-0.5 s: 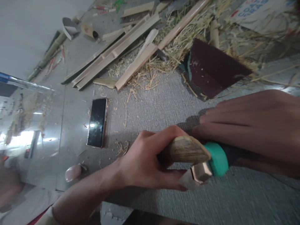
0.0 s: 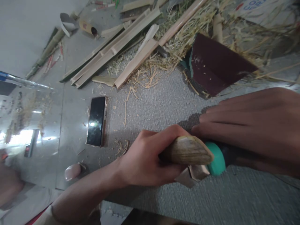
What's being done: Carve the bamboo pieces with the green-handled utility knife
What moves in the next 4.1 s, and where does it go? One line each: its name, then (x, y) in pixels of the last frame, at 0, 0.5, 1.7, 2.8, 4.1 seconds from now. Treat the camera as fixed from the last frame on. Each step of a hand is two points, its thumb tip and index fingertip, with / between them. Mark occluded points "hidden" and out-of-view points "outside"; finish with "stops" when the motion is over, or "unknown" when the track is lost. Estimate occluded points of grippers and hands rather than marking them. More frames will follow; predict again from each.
flat bamboo piece with a pointed tip: (185, 151) (184, 151) (190, 151) stops
green-handled utility knife: hidden (214, 159) (215, 167) (216, 169) (215, 169)
left hand: (188, 172)/(189, 153) (189, 172)/(189, 154) (195, 177)/(187, 155) (201, 181)/(187, 154) (206, 182)/(188, 154)

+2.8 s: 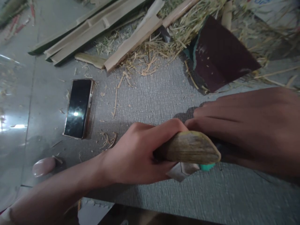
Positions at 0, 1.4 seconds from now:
left hand: (191, 177)/(181, 150) (198, 178)/(183, 150)

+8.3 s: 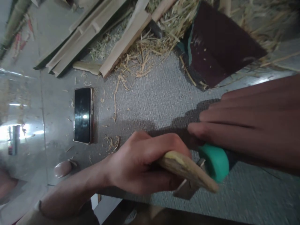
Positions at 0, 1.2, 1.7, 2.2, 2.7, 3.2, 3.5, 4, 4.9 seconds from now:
flat bamboo piece with a pointed tip: (184, 169) (169, 155) (170, 154) (166, 147) (157, 137) (156, 136) (161, 142) (157, 136) (172, 82)
green-handled utility knife: hidden hidden hidden (224, 148) (211, 139) (208, 138) (209, 145) (225, 127) hidden
left hand: (191, 179)/(187, 173) (217, 183)/(163, 160) (224, 189)/(168, 159) (221, 175)/(178, 135) (227, 179)/(157, 151) (224, 173)/(158, 150) (221, 185)/(156, 154) (226, 176)/(156, 153) (228, 95)/(185, 116)

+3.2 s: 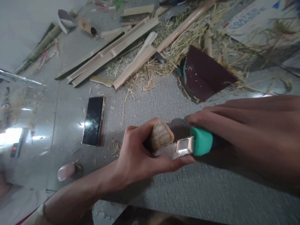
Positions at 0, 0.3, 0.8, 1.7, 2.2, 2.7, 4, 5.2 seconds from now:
flat bamboo piece with a pointed tip: (159, 137) (163, 142) (160, 137) (171, 97) (158, 114) (159, 118) (162, 134) (162, 138)
green-handled utility knife: (201, 141) (202, 147) (211, 131) (237, 88) (204, 117) (200, 118) (207, 136) (211, 143)
left hand: (210, 164)/(161, 149) (210, 175)/(159, 152) (212, 166)/(159, 151) (206, 107)/(181, 121) (209, 146)/(162, 129) (204, 144)/(163, 136) (230, 169)/(159, 146) (243, 195)/(175, 137)
right hand: (193, 143)/(194, 127) (197, 152)/(189, 130) unknown

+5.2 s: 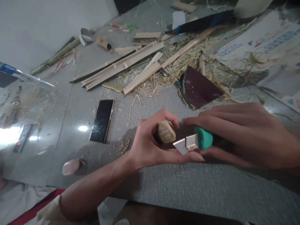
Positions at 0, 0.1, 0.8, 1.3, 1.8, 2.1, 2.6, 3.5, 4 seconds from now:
flat bamboo piece with a pointed tip: (165, 133) (170, 134) (176, 128) (171, 134) (166, 133) (167, 130) (167, 134) (170, 130) (169, 132)
green-handled utility knife: (202, 138) (202, 140) (213, 120) (205, 110) (203, 111) (203, 108) (209, 114) (217, 113) (225, 120)
left hand: (222, 170)/(175, 132) (225, 172)/(178, 133) (200, 150)/(185, 104) (110, 113)/(101, 106) (107, 113)/(103, 106) (105, 124)/(106, 112) (105, 130)/(107, 116) (99, 105)/(97, 98) (97, 105)/(99, 99)
right hand: (194, 151)/(189, 129) (194, 152)/(188, 131) (193, 130)/(207, 124) (192, 118)/(204, 119) (182, 121)/(192, 114) (184, 118)/(194, 111) (190, 121)/(203, 120) (193, 118)/(206, 118) (193, 116)/(213, 122)

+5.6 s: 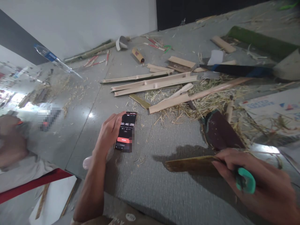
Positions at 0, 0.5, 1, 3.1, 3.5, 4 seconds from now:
flat bamboo piece with a pointed tip: (192, 165) (191, 165) (191, 165) (190, 165) (199, 173) (185, 174)
green-handled utility knife: (245, 181) (242, 180) (242, 181) (238, 180) (242, 191) (237, 176)
left hand: (123, 117)/(126, 114) (123, 116)/(124, 110) (122, 117)/(121, 118) (125, 121)/(128, 117) (209, 191)/(203, 179) (196, 171)/(196, 171)
right hand: (216, 159)/(230, 171) (215, 159)/(230, 171) (214, 160)/(227, 171) (210, 166)/(216, 168) (215, 168)/(232, 183) (219, 184)/(218, 165)

